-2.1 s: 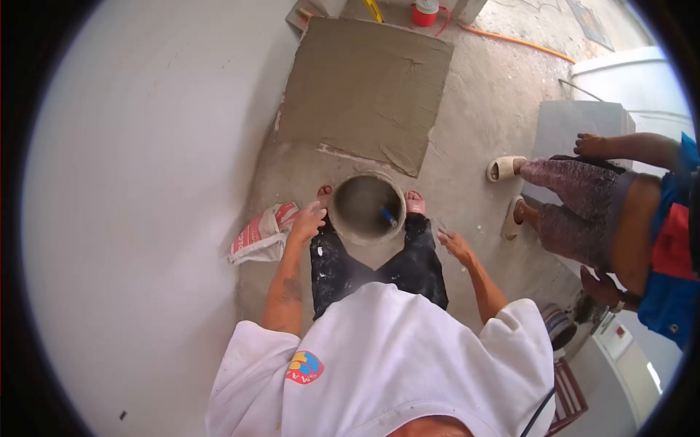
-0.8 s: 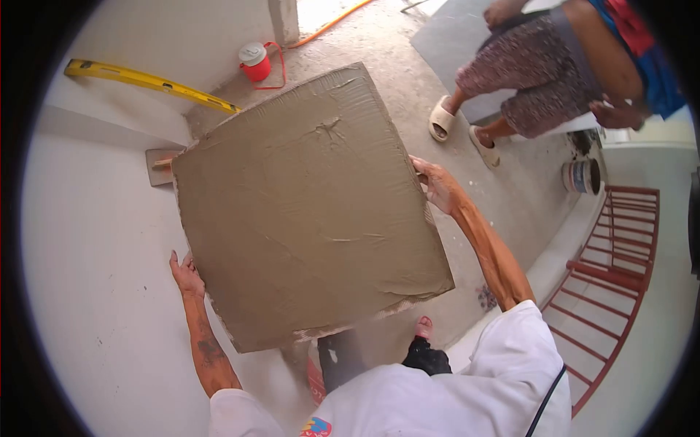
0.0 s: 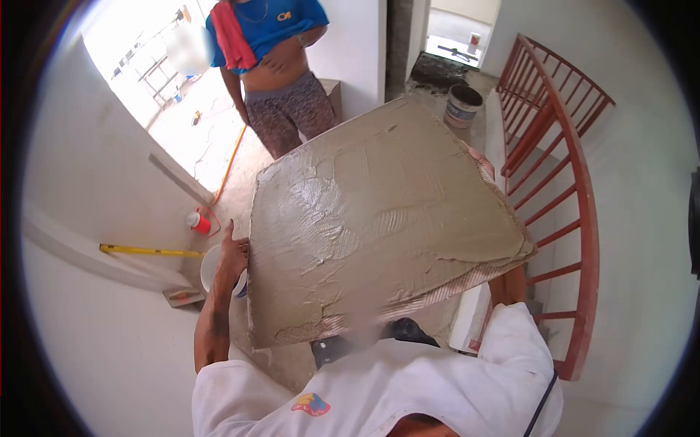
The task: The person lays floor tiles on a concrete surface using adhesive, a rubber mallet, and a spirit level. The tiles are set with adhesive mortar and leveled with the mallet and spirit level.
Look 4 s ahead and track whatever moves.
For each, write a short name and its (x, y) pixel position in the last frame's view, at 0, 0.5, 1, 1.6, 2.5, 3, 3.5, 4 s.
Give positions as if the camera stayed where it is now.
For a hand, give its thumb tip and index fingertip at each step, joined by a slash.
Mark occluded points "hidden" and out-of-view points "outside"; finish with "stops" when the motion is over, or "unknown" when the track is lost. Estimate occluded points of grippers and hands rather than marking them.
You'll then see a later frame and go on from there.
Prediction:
large grey floor tile: (374, 219) (481, 38) hidden outside hidden hidden outside outside
left hand: (230, 220)/(254, 240) (192, 58)/(238, 50) unknown
right hand: (473, 151)/(457, 143) (621, 50)/(605, 35) unknown

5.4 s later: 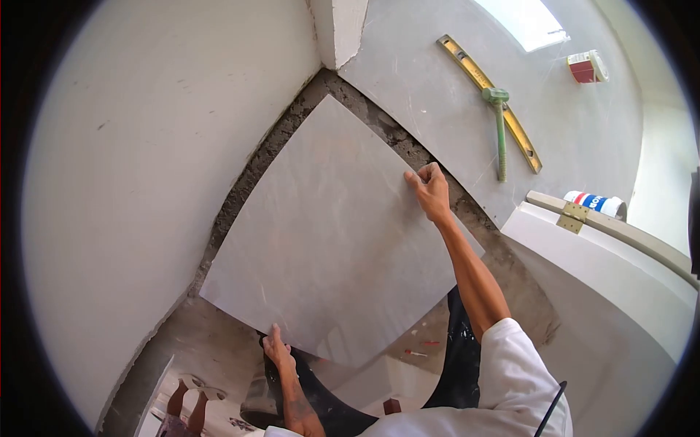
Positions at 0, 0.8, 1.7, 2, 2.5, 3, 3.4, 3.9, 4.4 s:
large grey floor tile: (334, 235) (329, 188) (331, 184) (338, 186) (344, 192) (350, 196) stops
left hand: (274, 325)/(274, 333) (274, 268)/(274, 276) (269, 261)/(271, 269) (266, 261)/(267, 271) (304, 265)/(274, 243) (347, 249)/(302, 225) (286, 206)/(266, 203) (329, 228)/(300, 223) (311, 248)/(282, 255)
right hand: (406, 172)/(420, 177) (385, 121)/(396, 125) (382, 116)/(394, 120) (384, 118)/(394, 121) (381, 195)/(396, 164) (417, 207)/(419, 170) (354, 183)/(350, 154) (363, 186)/(363, 158) (378, 205)/(374, 178)

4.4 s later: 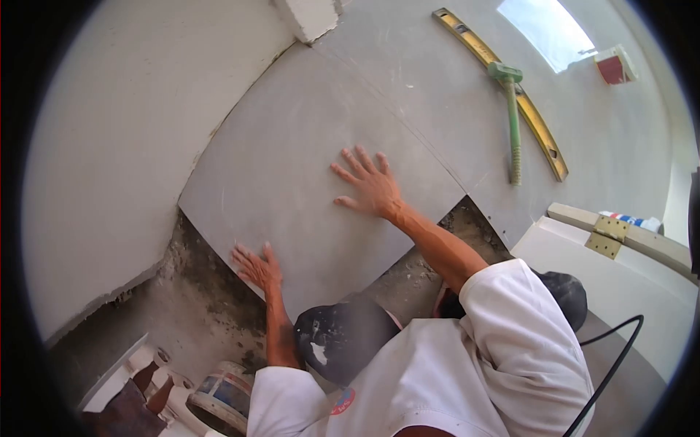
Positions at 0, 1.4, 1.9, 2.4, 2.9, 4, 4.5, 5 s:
large grey floor tile: (315, 186) (321, 194) (310, 206) (324, 197) (329, 197) (335, 197) (336, 195) (349, 199)
left hand: (263, 240)/(232, 244) (317, 318)/(323, 314) (312, 328)/(315, 322) (293, 321)/(295, 321) (298, 320)/(295, 322) (296, 320)/(294, 322) stops
right hand: (334, 195)/(332, 159) (443, 201)/(450, 206) (442, 200)/(447, 202) (440, 203)/(448, 208) (441, 203)/(446, 207) (442, 204)/(449, 210) (442, 206)/(452, 209) (447, 207)/(468, 194)

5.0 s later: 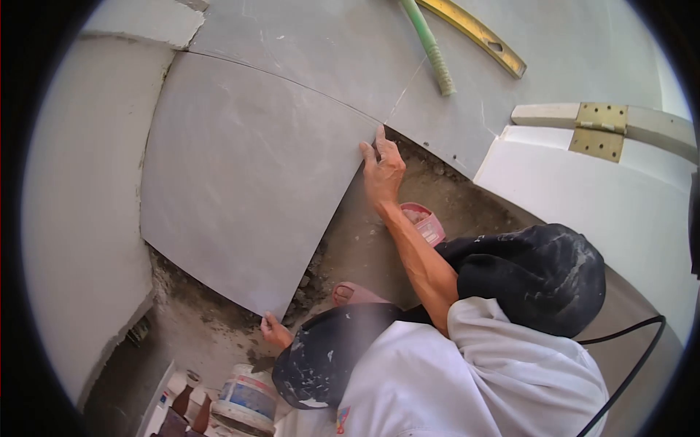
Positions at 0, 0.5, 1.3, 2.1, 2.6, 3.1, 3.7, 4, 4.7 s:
large grey floor tile: (254, 177) (258, 176) (223, 173) (228, 175) (238, 177) (248, 174) (247, 167) stops
green rubber mallet: (424, 33) (424, 33) (424, 33) (424, 33) (424, 33) (424, 33) (424, 33) (311, 57) (165, 213)
left hand: (264, 313)/(264, 316) (267, 313)/(267, 316) (244, 274)/(222, 281) (210, 278)/(215, 286) (207, 277)/(210, 287) (250, 303)/(251, 312) (259, 290)/(242, 296) (223, 249)/(217, 242) (157, 210)/(171, 209)
right hand: (360, 147)/(381, 123) (369, 134)/(378, 139) (274, 117)/(283, 81) (300, 111)/(302, 87) (306, 114)/(318, 93) (322, 120)/(343, 100) (393, 38)/(430, 17) (305, 89)/(320, 84) (284, 109)/(277, 75)

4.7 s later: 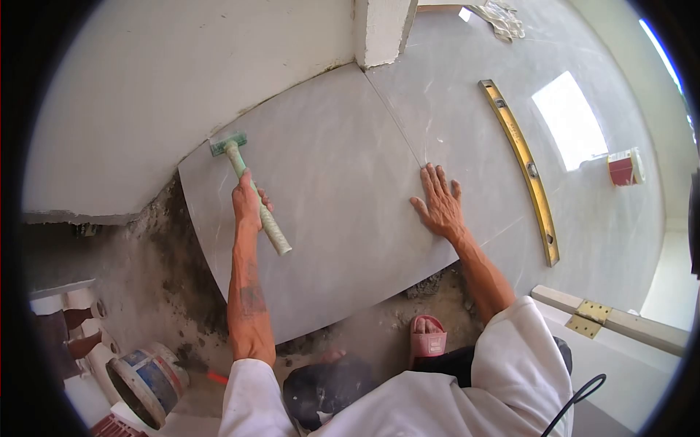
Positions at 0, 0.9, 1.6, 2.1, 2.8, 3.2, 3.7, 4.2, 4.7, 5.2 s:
green rubber mallet: (244, 180) (280, 261) (248, 238) (238, 240) (240, 159) (285, 143) (295, 150) (301, 148) (302, 160) (302, 162)
left hand: (239, 170)/(250, 183) (273, 276)/(286, 277) (256, 244)/(258, 258) (248, 249)/(252, 262) (245, 164)/(249, 183) (289, 152)/(283, 168) (301, 162)/(292, 177) (305, 166)/(297, 181) stops
right hand: (414, 199)/(426, 170) (449, 226)/(432, 194) (445, 260)/(439, 231) (437, 218)/(427, 186) (424, 175)/(389, 120) (424, 176)/(389, 120) (372, 95)/(398, 74) (374, 94)/(393, 74) (362, 97)/(367, 83) (376, 86)/(381, 72)

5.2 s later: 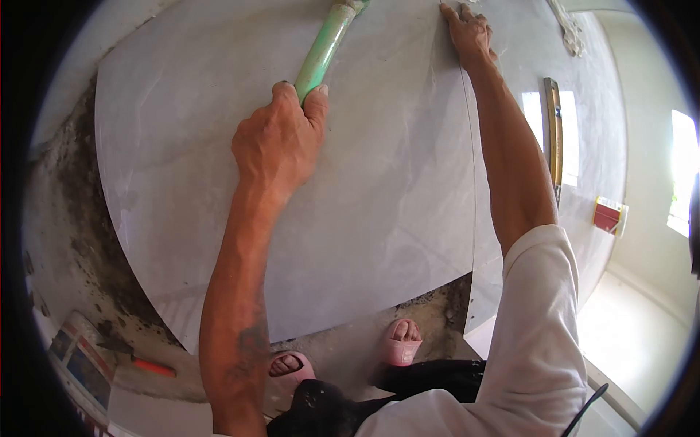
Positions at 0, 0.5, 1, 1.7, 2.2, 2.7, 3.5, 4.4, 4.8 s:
green rubber mallet: (311, 76) (315, 64) (84, 174) (68, 175) (77, 164) (77, 159) (239, 89) (222, 155) (199, 241)
left hand: (319, 89)/(292, 117) (330, 95)/(297, 111) (90, 198)/(103, 191) (67, 190)/(76, 186) (76, 180)/(83, 183) (75, 174)/(83, 181) (253, 141)/(219, 132) (248, 214)/(219, 199) (221, 283)/(220, 284)
right hand: (440, 16)/(450, 4) (442, 35)/(445, 16) (460, 81)/(461, 60) (460, 81)/(462, 59) (451, 142)/(476, 121) (449, 206)/(481, 192) (446, 117)/(475, 100) (475, 263)/(482, 210) (477, 257)/(479, 208)

